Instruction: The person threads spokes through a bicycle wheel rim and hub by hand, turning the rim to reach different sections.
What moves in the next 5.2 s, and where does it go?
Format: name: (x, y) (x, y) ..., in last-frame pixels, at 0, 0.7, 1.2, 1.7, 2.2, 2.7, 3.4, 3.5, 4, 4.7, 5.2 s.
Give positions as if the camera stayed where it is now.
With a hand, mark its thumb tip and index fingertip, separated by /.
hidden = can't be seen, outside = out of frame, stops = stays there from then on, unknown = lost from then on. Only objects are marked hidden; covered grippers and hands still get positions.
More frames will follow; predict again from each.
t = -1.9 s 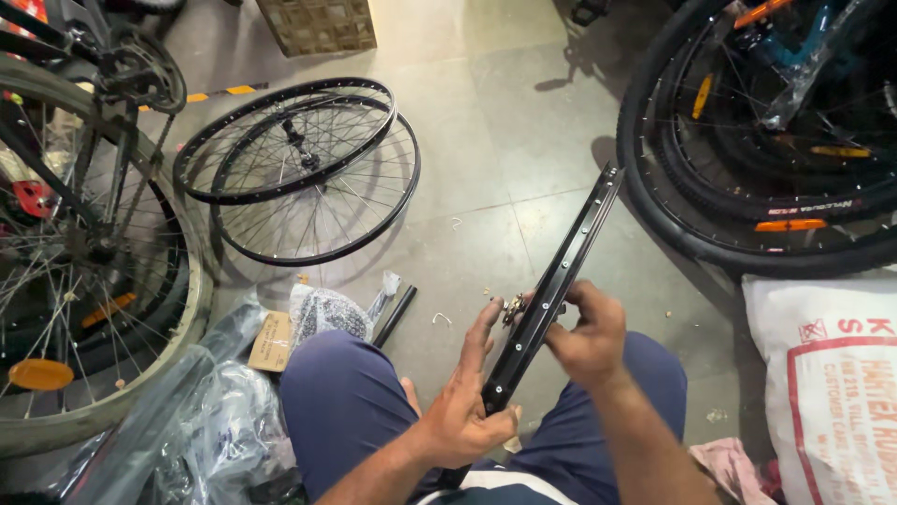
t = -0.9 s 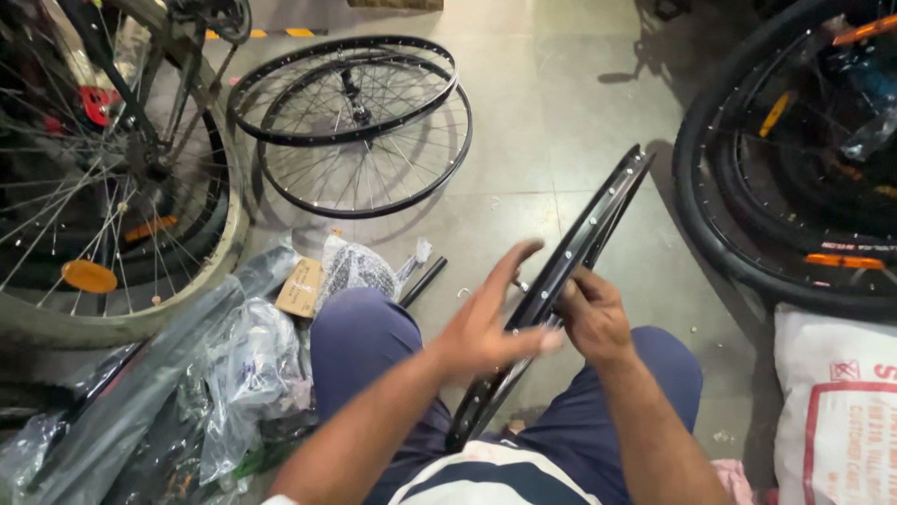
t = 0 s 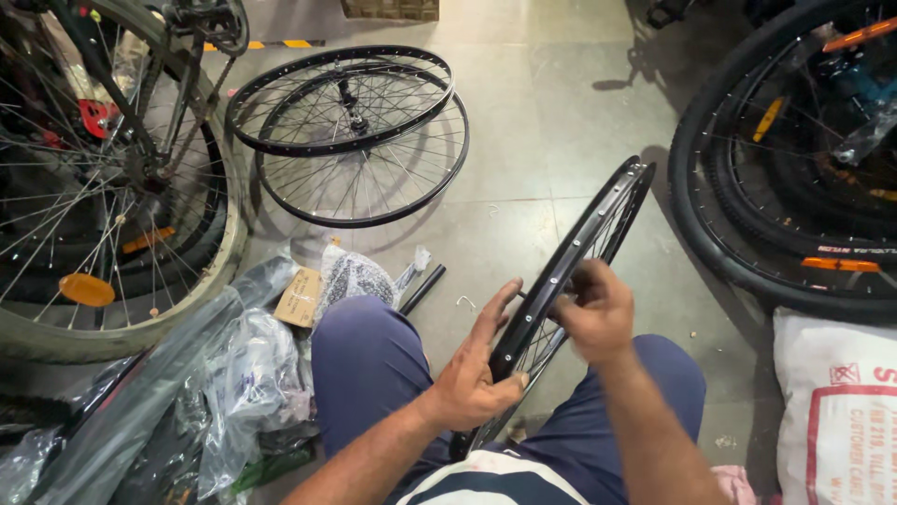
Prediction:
black spoked bicycle wheel without tire: (556, 302) (573, 307) (571, 309) (575, 319) (579, 318) (649, 328) (698, 308) (699, 305) (682, 295) (661, 419) (644, 415)
small round metal spoke wrench: (566, 297) (592, 318) hidden hidden hidden hidden hidden hidden hidden hidden (638, 413)
left hand: (517, 381)/(510, 284) (528, 392)/(513, 288) (530, 398)/(506, 295) (530, 407)/(515, 299) (539, 406)/(506, 302) (332, 345)/(322, 336) (519, 313)/(517, 311) (510, 318)/(509, 318) (485, 278)/(483, 283) (583, 400)/(642, 366) (591, 398)/(607, 365)
right hand: (551, 291)/(556, 270) (562, 304)/(581, 292) (576, 328)/(557, 293) (585, 321)/(586, 298) (580, 341)/(575, 296) (746, 259)/(729, 247) (858, 273)/(822, 263) (862, 289)/(826, 277) (877, 353)/(842, 330) (702, 405)/(698, 414) (626, 410)/(643, 400)

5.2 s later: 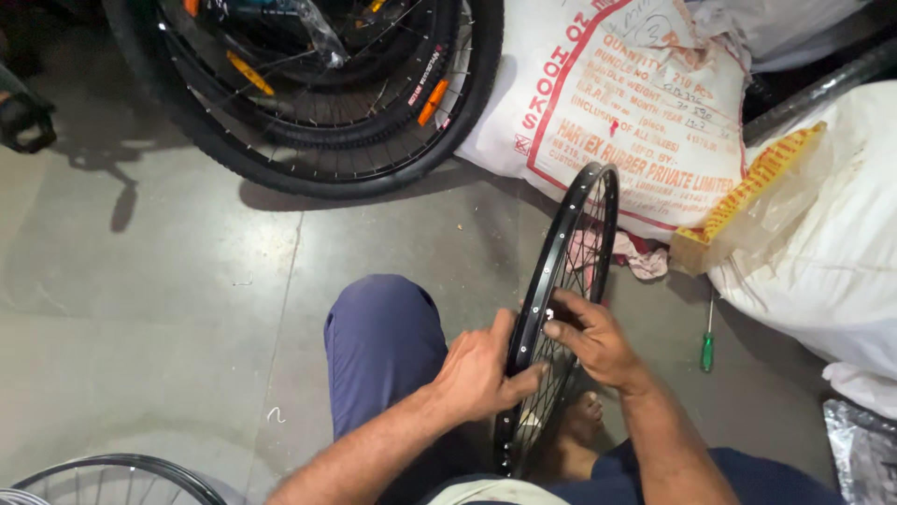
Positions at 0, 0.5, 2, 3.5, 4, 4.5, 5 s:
black spoked bicycle wheel without tire: (558, 316) (564, 303) (576, 294) stops
small round metal spoke wrench: (549, 314) (576, 330) hidden hidden hidden (577, 309) (577, 308)
left hand: (541, 366)/(507, 331) (550, 387)/(517, 348) (535, 410)/(502, 377) (567, 366)/(528, 338) (568, 376)/(531, 345) (564, 372)/(528, 340) (567, 378)/(531, 346)
right hand: (546, 325)/(536, 301) (562, 335)/(563, 309) (579, 286)/(572, 274) (566, 310)/(556, 285) (595, 317)/(573, 281) (548, 297)/(557, 272) (556, 286)/(575, 286)

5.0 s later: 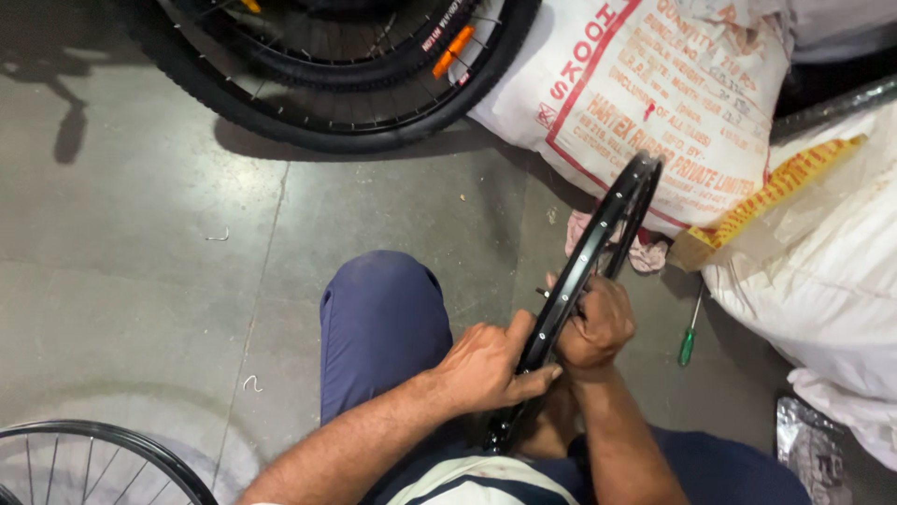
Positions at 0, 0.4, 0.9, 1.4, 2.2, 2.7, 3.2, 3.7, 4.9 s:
left hand: (554, 379)/(520, 343) (551, 383)/(516, 346) (546, 378)/(510, 344) (545, 374)/(511, 335) (529, 371)/(503, 327) (532, 376)/(507, 331) (538, 375)/(514, 328) (534, 383)/(509, 341) (527, 382)/(507, 336)
right hand: (550, 283)/(571, 285) (581, 325)/(562, 288) (545, 305)/(540, 278) (557, 317)/(550, 291) (572, 256)/(559, 258) (562, 291)/(569, 279) (566, 287)/(551, 267) (583, 303)/(561, 272) (547, 291)/(562, 287)

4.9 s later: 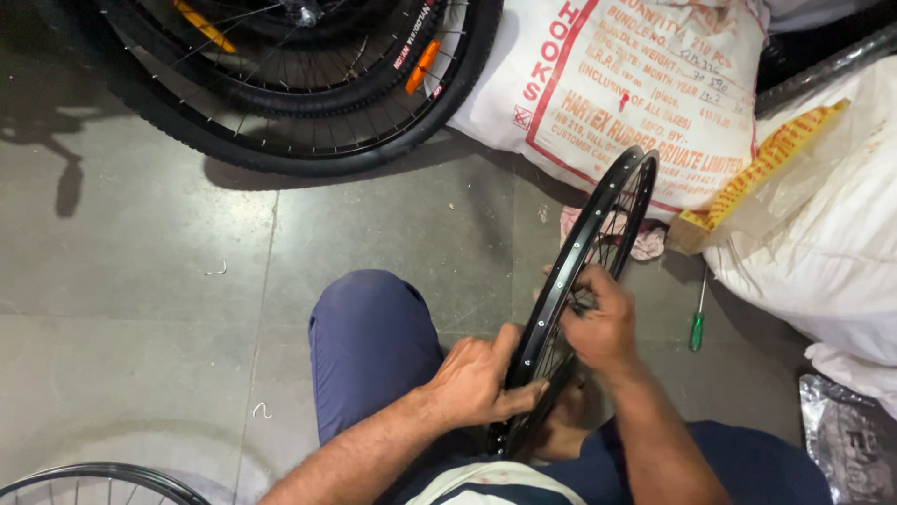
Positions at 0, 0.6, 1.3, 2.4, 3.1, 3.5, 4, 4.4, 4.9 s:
black spoked bicycle wheel without tire: (577, 299) (575, 306) (562, 310) (566, 298) (565, 301) (565, 299) (566, 299) (567, 295) (559, 298)
small round metal spoke wrench: (582, 299) hidden hidden (559, 292) (556, 299) (553, 295) (555, 298) (552, 295) (548, 292)
left hand: (539, 390)/(514, 346) (569, 297)/(528, 259) (536, 351)/(513, 309) (538, 359)/(508, 328) (534, 365)/(506, 330) (538, 356)/(505, 326) (537, 357)/(505, 326) (537, 356)/(504, 326) (540, 341)/(503, 308)
right hand: (550, 296)/(564, 290) (558, 311)/(560, 283) (554, 275)/(540, 268) (539, 285)/(558, 279) (545, 300)/(559, 286) (521, 286)/(526, 269) (542, 298)/(556, 284) (548, 309)/(554, 276) (535, 306)/(535, 281)

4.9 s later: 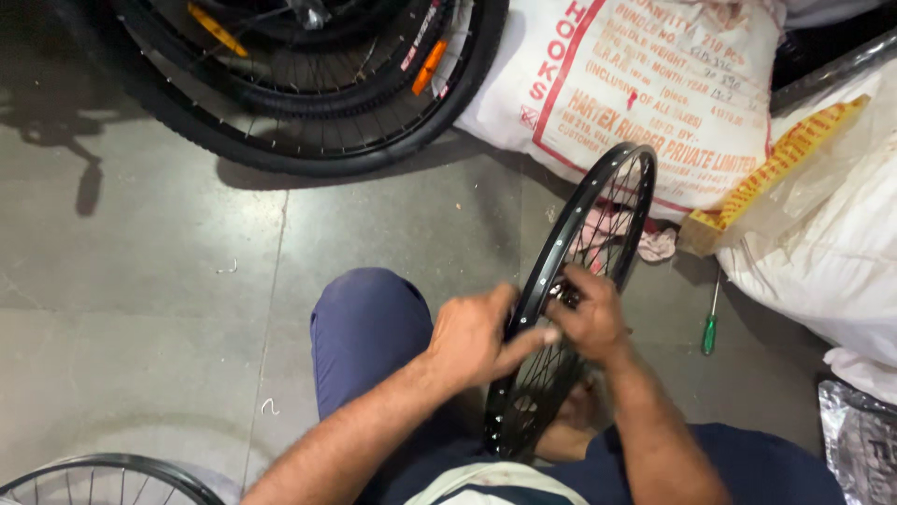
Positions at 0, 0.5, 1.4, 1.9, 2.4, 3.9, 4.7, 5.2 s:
small round metal spoke wrench: (558, 290) (560, 285) (571, 298) (570, 304) (569, 309) hidden hidden hidden
left hand: (548, 338)/(512, 305) (530, 311)/(508, 278) (548, 357)/(512, 317) (549, 360)/(510, 328) (547, 359)/(509, 327) (556, 267)/(515, 253) (527, 344)/(503, 291) (525, 348)/(485, 336)
right hand: (544, 304)/(544, 278) (554, 302)/(570, 279) (545, 303)/(567, 281) (541, 292)/(556, 291) (557, 299)/(569, 292) (519, 320)/(534, 293) (541, 288)/(524, 290) (537, 296)/(519, 288)

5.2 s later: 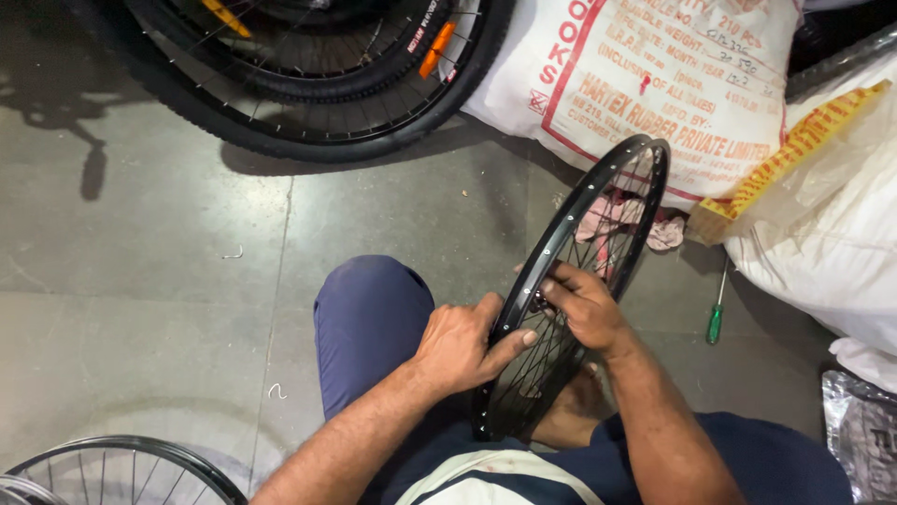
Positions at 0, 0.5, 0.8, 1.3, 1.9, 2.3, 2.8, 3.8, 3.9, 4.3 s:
black spoked bicycle wheel without tire: (572, 289) (572, 289) (575, 284) (579, 290) (578, 288) (581, 291) (578, 290) (559, 302) (559, 305) (562, 290)
small round metal spoke wrench: hidden (542, 305) (551, 298) (561, 312) (552, 304) (552, 311) (553, 301) (535, 297) (534, 297) (526, 295)
left hand: (530, 338)/(489, 324) (532, 336)/(489, 320) (537, 340)/(492, 317) (541, 343)/(496, 326) (538, 350)/(502, 318) (542, 348)/(497, 329) (537, 342)/(490, 324) (515, 344)/(493, 301) (516, 343)/(496, 299) (516, 339)/(496, 289)
right hand: (543, 285)/(526, 276) (530, 309)/(550, 299) (519, 289)/(539, 281) (547, 300)/(564, 299) (546, 324)/(527, 299) (536, 300)/(540, 288) (545, 313)/(558, 288) (535, 291)/(522, 292) (536, 289)/(519, 293) (520, 315)/(533, 291)

